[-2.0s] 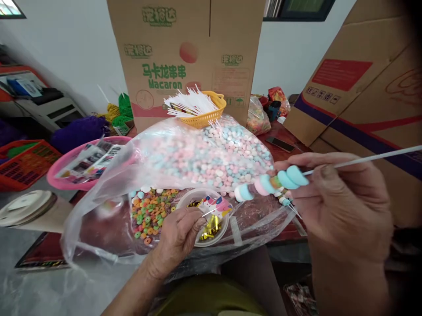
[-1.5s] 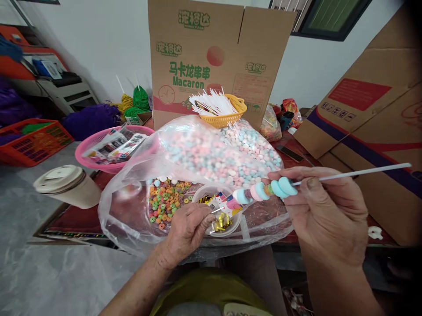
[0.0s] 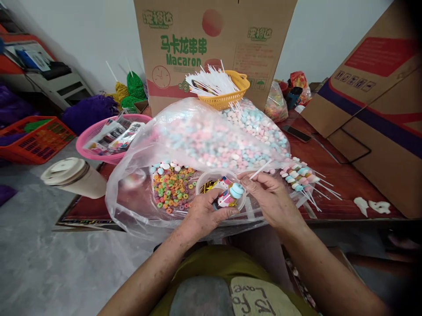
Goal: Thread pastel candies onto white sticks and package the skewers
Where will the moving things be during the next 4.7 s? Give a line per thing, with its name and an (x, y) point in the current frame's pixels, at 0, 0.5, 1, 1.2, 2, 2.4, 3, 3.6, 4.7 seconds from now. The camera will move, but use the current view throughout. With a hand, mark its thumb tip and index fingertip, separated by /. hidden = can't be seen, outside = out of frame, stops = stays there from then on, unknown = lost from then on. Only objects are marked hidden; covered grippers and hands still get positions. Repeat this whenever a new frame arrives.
pastel candy skewer with blue end: (234, 192) (233, 215) (238, 206) (239, 210) (237, 219) (232, 221) (227, 220) (223, 251) (190, 226)
clear printed candy wrapper: (226, 199) (225, 240) (231, 208) (234, 214) (232, 222) (229, 226) (226, 223) (221, 255) (189, 229)
left hand: (238, 210)/(231, 199) (251, 237)/(243, 219) (233, 213)/(229, 205) (253, 231)/(240, 224) (246, 238)/(241, 223) (245, 230)/(240, 208) (234, 210)/(231, 223) (242, 223)/(240, 244) (200, 201)/(200, 204)
right hand: (240, 181)/(238, 186) (244, 182)/(245, 193) (260, 182)/(255, 191) (261, 184)/(259, 194) (253, 191)/(261, 205) (245, 197)/(246, 208) (240, 210)/(239, 213) (243, 224)/(229, 218) (217, 190)/(216, 194)

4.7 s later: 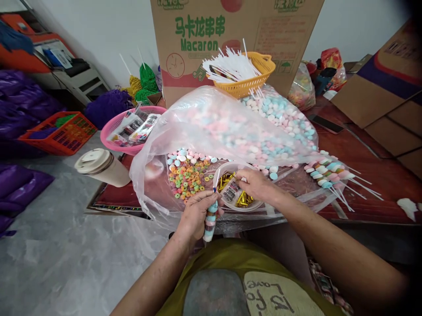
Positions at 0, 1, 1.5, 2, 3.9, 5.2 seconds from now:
pastel candy skewer with blue end: (211, 218) (239, 213) (238, 224) (242, 234) (257, 208) hidden
clear printed candy wrapper: (210, 221) (239, 215) (236, 230) (239, 242) (257, 215) hidden
gold twist tie: hidden (238, 196) (247, 200) (253, 208) hidden hidden
left hand: (221, 194)/(220, 197) (243, 200)/(247, 202) (252, 203)/(245, 212) (252, 213)/(252, 205) (230, 173)/(251, 202) (242, 174)/(240, 172)
right hand: (236, 183)/(235, 187) (248, 199)/(251, 174) (253, 204)/(247, 208) (253, 216)/(249, 221) (263, 191)/(269, 207) unknown

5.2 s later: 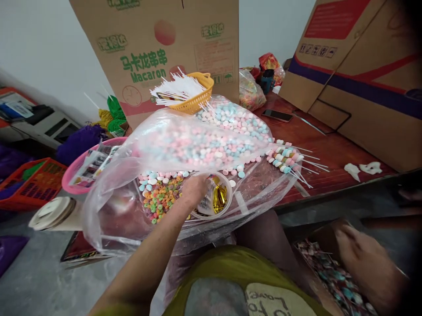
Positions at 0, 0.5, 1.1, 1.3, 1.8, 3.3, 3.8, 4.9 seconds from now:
clear printed candy wrapper: (207, 198) (208, 192) (213, 186) (228, 192) (234, 187) (222, 195) (222, 198) (230, 203)
pastel candy skewer with white end: hidden hidden hidden hidden hidden (257, 189) (259, 193) (263, 205)
left hand: (209, 183)/(209, 181) (210, 188)/(213, 184) (215, 191)/(213, 187) (228, 194)/(224, 200) (236, 195)/(229, 194) (213, 206)/(210, 217) (209, 202)/(205, 217) (217, 205)/(211, 218)

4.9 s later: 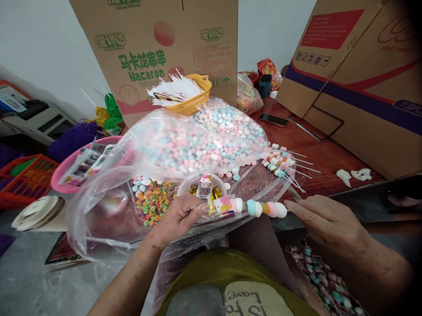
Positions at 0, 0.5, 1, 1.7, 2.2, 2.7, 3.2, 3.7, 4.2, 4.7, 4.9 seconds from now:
clear printed candy wrapper: (221, 206) (221, 218) (222, 227) (211, 198) (178, 186) (177, 185) (188, 197) (198, 204) (202, 208) (205, 211) (208, 214)
pastel candy skewer with white end: (255, 208) (239, 218) (238, 221) (228, 201) (202, 208) (201, 203) (210, 201) (209, 206) (216, 215) (220, 210) (222, 212)
left hand: (208, 208)/(202, 221) (231, 237)/(217, 224) (235, 256)/(223, 236) (225, 212)/(207, 183) (180, 172)/(185, 171) (179, 173)/(188, 175) (193, 204)/(176, 168) (199, 212)/(198, 204) (219, 237)/(223, 197) (197, 211)/(198, 205) (201, 215)/(200, 207)
right hand: (301, 211)/(282, 204) (278, 217)/(263, 216) (274, 209)/(262, 210) (258, 217)/(248, 214) (221, 229)/(220, 240) (229, 220)/(218, 213) (238, 215)/(229, 210) (237, 211)/(233, 216) (241, 213)/(231, 216) (250, 215)/(245, 220) (248, 217)/(244, 224)

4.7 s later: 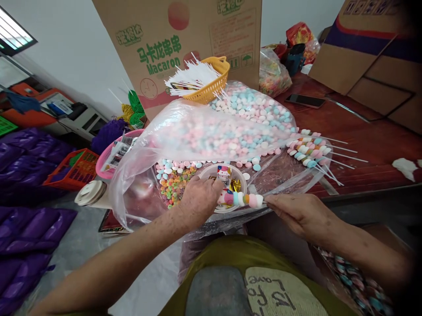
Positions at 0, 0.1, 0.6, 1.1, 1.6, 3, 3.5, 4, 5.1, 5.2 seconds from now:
clear printed candy wrapper: (224, 199) (228, 202) (225, 202) (227, 201) (225, 202) (226, 201) (224, 208) (228, 212) (213, 175) (208, 175)
pastel candy skewer with white end: (239, 199) (242, 201) (242, 203) (244, 205) (246, 207) hidden (245, 206) (243, 210) (232, 187) (223, 188)
left hand: (216, 199)/(217, 193) (220, 202)/(219, 195) (233, 219)/(222, 208) (236, 208)/(224, 203) (237, 210)/(230, 207) (214, 192)/(214, 195) (241, 229)/(227, 221) (245, 239)/(232, 223) (185, 169)/(199, 167) (197, 168)/(213, 164)
right hand: (273, 205)/(267, 210) (271, 207)/(266, 214) (288, 207)/(270, 204) unknown

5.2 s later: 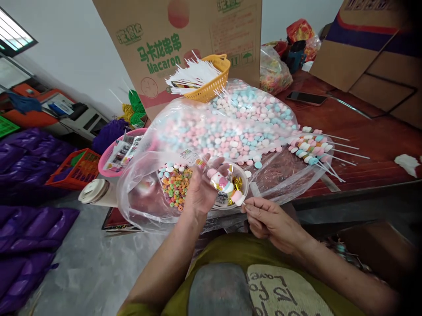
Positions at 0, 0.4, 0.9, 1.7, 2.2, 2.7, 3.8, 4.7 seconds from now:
clear printed candy wrapper: (210, 172) (208, 174) (208, 180) (233, 201) (229, 200) (236, 202) (240, 203) (241, 204)
pastel candy skewer with white end: (226, 185) (218, 190) (222, 187) (237, 201) (238, 202) (240, 202) (242, 203) (245, 204)
left hand: (199, 165)/(215, 161) (220, 172)/(223, 192) (221, 196)/(201, 160) (240, 212)/(238, 195) (222, 205)/(221, 198) (243, 212)/(233, 197) (256, 232)/(249, 194) (250, 218)/(239, 205)
right hand: (245, 205)/(244, 214) (231, 208)/(237, 222) (246, 202)/(245, 210) (254, 201)/(250, 204) (277, 206)/(268, 209) (263, 203)/(263, 208) (269, 197)/(265, 202) (269, 201)/(267, 209)

